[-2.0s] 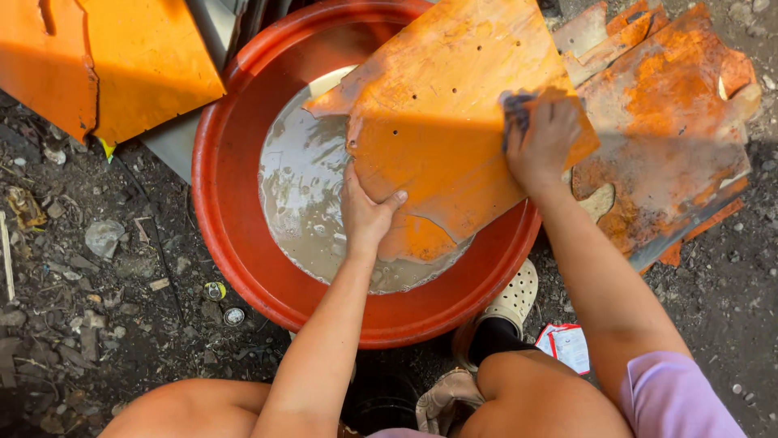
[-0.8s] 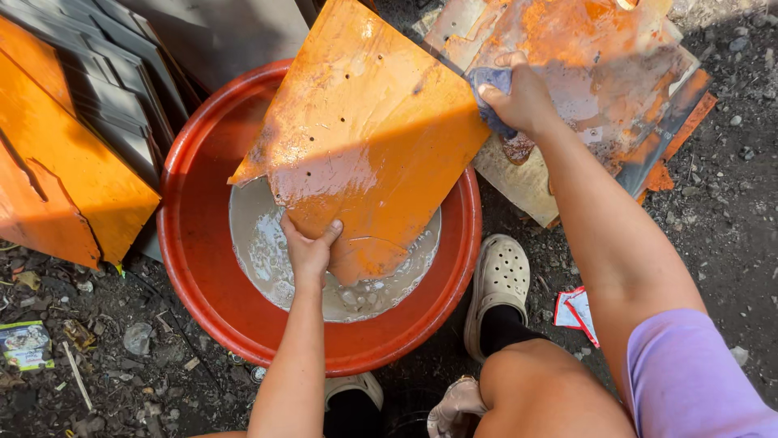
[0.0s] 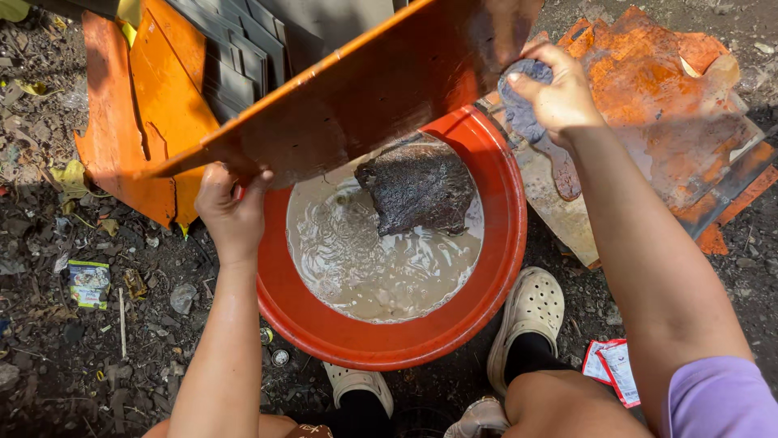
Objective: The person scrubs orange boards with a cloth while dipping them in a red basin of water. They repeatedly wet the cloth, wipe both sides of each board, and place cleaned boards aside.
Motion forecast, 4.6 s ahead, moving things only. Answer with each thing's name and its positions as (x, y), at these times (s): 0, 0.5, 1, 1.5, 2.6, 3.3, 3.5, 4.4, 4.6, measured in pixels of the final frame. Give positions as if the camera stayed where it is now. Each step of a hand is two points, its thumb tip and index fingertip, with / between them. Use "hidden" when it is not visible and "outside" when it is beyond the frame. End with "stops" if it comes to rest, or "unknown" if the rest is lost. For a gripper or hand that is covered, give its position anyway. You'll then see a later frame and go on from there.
orange board with holes and a broken edge: (371, 91) (419, 171) (435, 164) (435, 164) (428, 163) (426, 167) (424, 164) (409, 147) (405, 153)
blue-gray cloth: (523, 97) (546, 115) (425, 296) hidden (418, 205) (498, 117) (421, 192) (414, 183) (479, 146)
left hand: (269, 176)/(256, 172) (332, 196)/(333, 197) (334, 272)/(319, 252) (367, 295)/(356, 282) (440, 250)/(392, 177) (447, 248)/(394, 180) (447, 246)/(393, 180) (447, 234)/(377, 183) (446, 237)/(377, 183)
right hand: (509, 82)/(513, 61) (537, 128)/(529, 106) (449, 307)/(426, 290) (445, 304)/(443, 287) (429, 204)/(418, 178) (495, 118)/(486, 105) (442, 184)/(434, 170) (431, 186)/(422, 169) (474, 150)/(465, 136)

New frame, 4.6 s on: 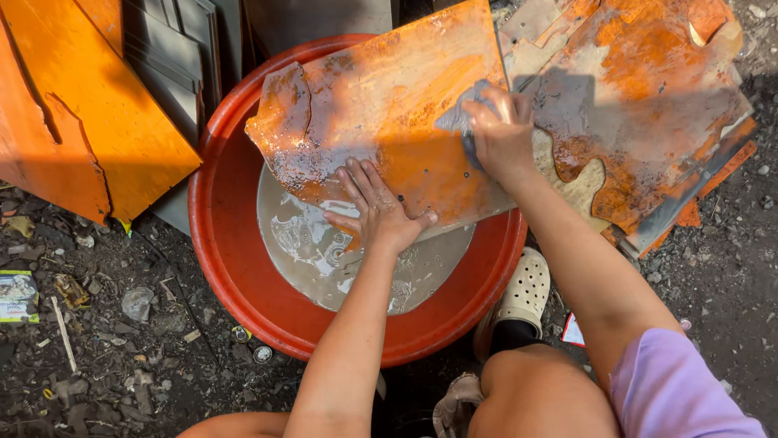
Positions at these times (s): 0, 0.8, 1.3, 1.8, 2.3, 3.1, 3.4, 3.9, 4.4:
blue-gray cloth: (474, 119) (441, 192) (461, 188) (495, 170) (492, 168) (396, 157) (404, 80) (414, 89) (446, 107)
left hand: (436, 219)/(358, 161) (428, 220)/(347, 162) (425, 223)/(347, 163) (422, 220)/(345, 166) (422, 222)/(344, 165) (425, 223)/(346, 164) (430, 220)/(348, 164) (433, 219)/(352, 163) (423, 218)/(340, 164)
right hand: (468, 123)/(459, 107) (453, 198)/(437, 189) (468, 193)/(453, 184) (497, 177)/(487, 166) (493, 182)/(486, 172) (405, 166)/(394, 159) (398, 107)/(390, 86) (418, 111)/(410, 92) (438, 134)/(458, 98)

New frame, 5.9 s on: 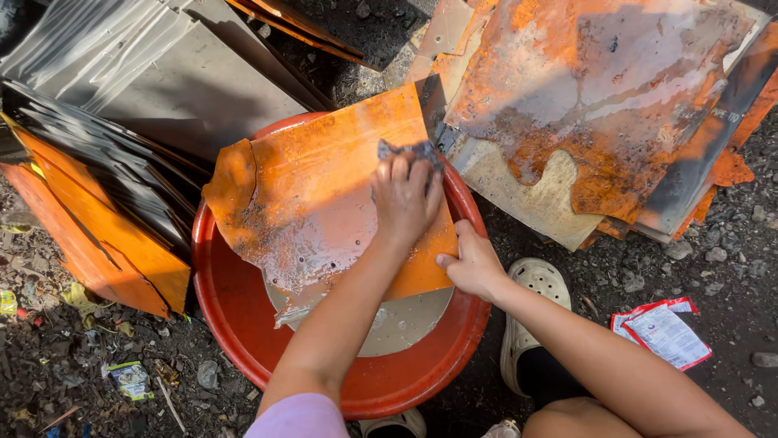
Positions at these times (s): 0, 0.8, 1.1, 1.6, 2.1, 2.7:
orange board with holes and a broken edge: (334, 201) (327, 204) (321, 219) (323, 218) (317, 229) (329, 227)
blue-gray cloth: (408, 158) (410, 222) (417, 222) (405, 183) (377, 130) (309, 178)
left hand: (435, 175)/(424, 165) (438, 248)/(426, 228) (433, 252)/(429, 225) (426, 190)/(411, 185) (399, 131)/(382, 129) (322, 164)/(305, 167)
right hand: (440, 259)/(456, 243) (429, 273)/(444, 253) (424, 283)/(443, 261) stops

